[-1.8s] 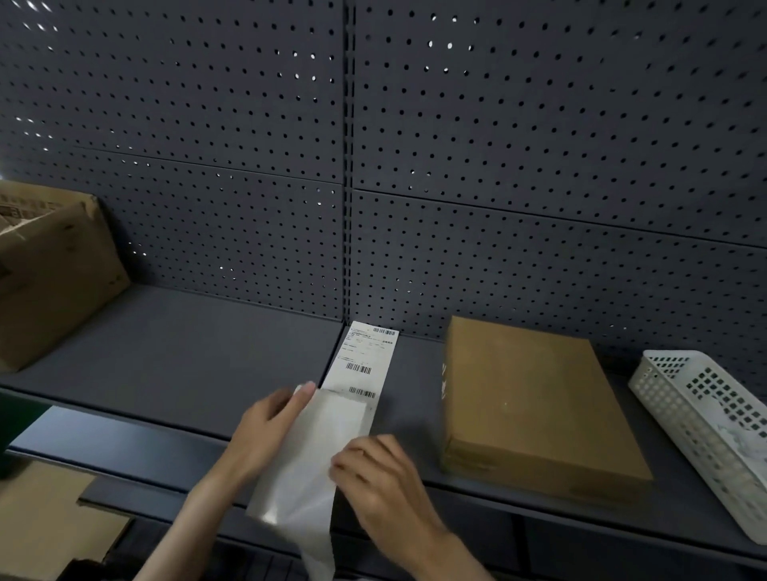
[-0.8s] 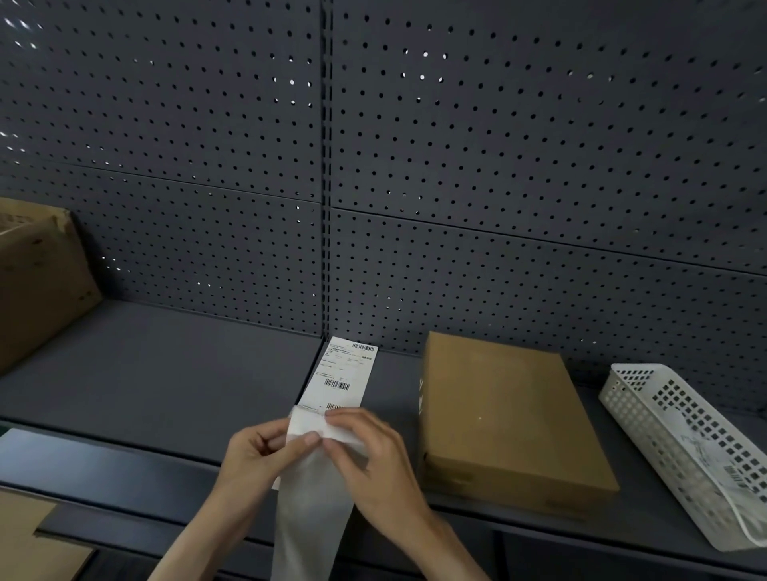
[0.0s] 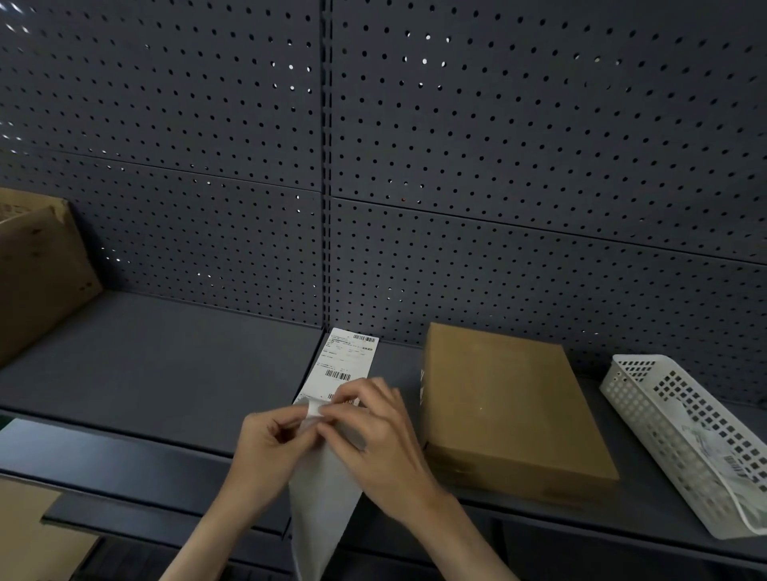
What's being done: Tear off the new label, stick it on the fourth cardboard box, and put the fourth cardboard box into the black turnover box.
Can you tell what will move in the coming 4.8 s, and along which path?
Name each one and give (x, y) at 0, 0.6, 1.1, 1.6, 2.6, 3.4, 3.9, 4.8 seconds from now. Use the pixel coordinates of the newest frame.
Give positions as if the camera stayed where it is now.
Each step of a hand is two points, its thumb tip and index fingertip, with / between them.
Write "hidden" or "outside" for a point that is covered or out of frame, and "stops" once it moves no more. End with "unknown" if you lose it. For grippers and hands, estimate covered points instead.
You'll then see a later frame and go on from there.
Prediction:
strip of shipping labels on backing paper: (324, 449) (323, 451) (325, 428) (327, 439) (285, 453) (307, 414) stops
white shipping label: hidden hidden (329, 404) (331, 407) (361, 402) (417, 339) (411, 358) (498, 364)
left hand: (326, 422)/(332, 425) (333, 427)/(324, 444) (328, 448)/(334, 446) (325, 406)/(314, 444) (235, 505)/(214, 540) (348, 380)/(353, 377) (397, 358)/(392, 362) (468, 359)/(471, 363)
right hand: (323, 416)/(324, 404) (328, 413)/(328, 411) (344, 398)/(340, 407) (338, 402)/(338, 409) (407, 359)/(405, 363) (441, 327)/(437, 331) (395, 401)/(399, 407) (526, 368)/(525, 369)

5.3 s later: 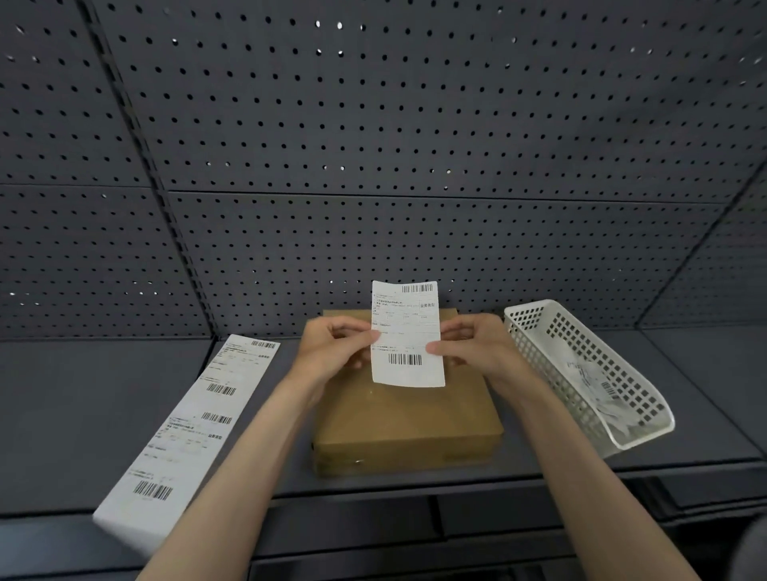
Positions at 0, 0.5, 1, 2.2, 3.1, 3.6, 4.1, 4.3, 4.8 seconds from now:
white shipping label: (406, 334) (401, 345) (403, 352) (404, 357) (403, 364) stops
left hand: (378, 338)/(374, 333) (376, 363)/(369, 350) (379, 371)/(372, 356) (385, 380)/(377, 363) (395, 412)/(402, 388) (401, 427)/(404, 385) (379, 410)/(386, 394) (393, 386)/(401, 361) (382, 385)/(385, 365)
right hand: (427, 351)/(435, 338) (422, 367)/(428, 347) (423, 374)/(429, 351) (421, 383)/(429, 358) (416, 417)/(406, 394) (414, 423)/(402, 393) (434, 408)/(424, 392) (414, 391)/(404, 372) (432, 387)/(423, 355)

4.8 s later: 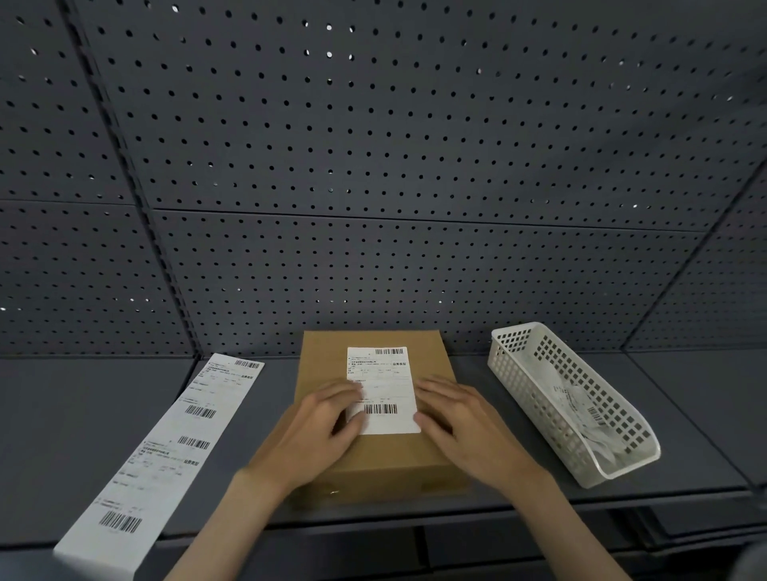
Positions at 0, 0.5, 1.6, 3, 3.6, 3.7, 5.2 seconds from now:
white shipping label: (381, 388) (381, 388) (380, 388) (380, 391) (350, 362) (326, 362) hidden
flat brown cardboard box: (380, 409) (380, 409) (380, 409) (380, 409) (350, 376) (324, 374) hidden
left hand: (364, 410)/(368, 389) (363, 401)/(361, 367) (366, 376)/(354, 336) (337, 423)/(324, 411) (308, 424)/(273, 384) (283, 431)/(245, 386) unknown
right hand: (416, 413)/(407, 379) (406, 395)/(405, 365) (394, 373)/(395, 342) (431, 411)/(440, 406) (396, 408)/(419, 374) (374, 410)/(399, 369) outside

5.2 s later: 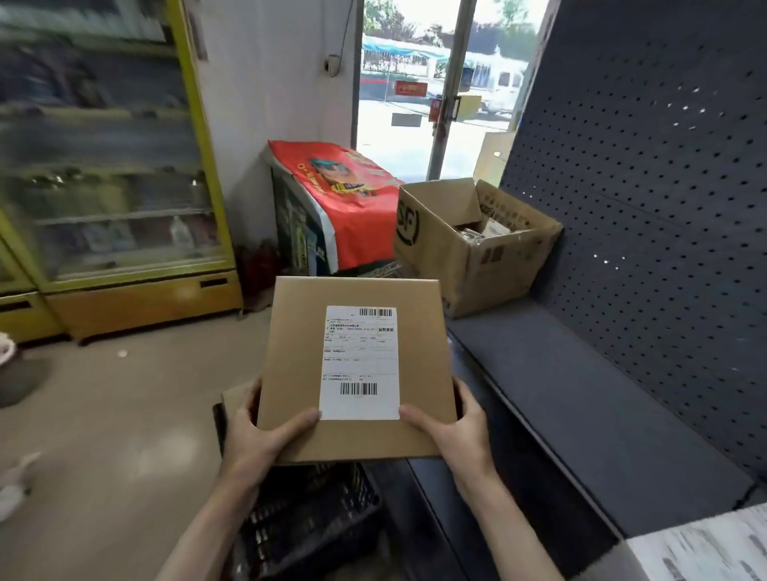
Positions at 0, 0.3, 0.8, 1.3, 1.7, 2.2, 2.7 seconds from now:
white shipping label: (361, 362) (309, 327) (273, 315) (267, 338) (264, 363) (267, 383) (266, 391)
flat brown cardboard box: (358, 367) (307, 333) (273, 323) (267, 347) (264, 371) (267, 390) (266, 397)
left hand: (318, 417)/(279, 377) (279, 373)/(241, 349) (255, 346)/(225, 342) (246, 358)/(225, 364) (247, 383)/(223, 385) (248, 401)/(226, 405) (249, 411)/(229, 414)
right hand: (399, 414)/(430, 377) (348, 363)/(372, 332) (308, 335)/(325, 316) (295, 351)/(307, 339) (290, 373)/(302, 367) (293, 396)/(305, 384) (292, 402)/(303, 385)

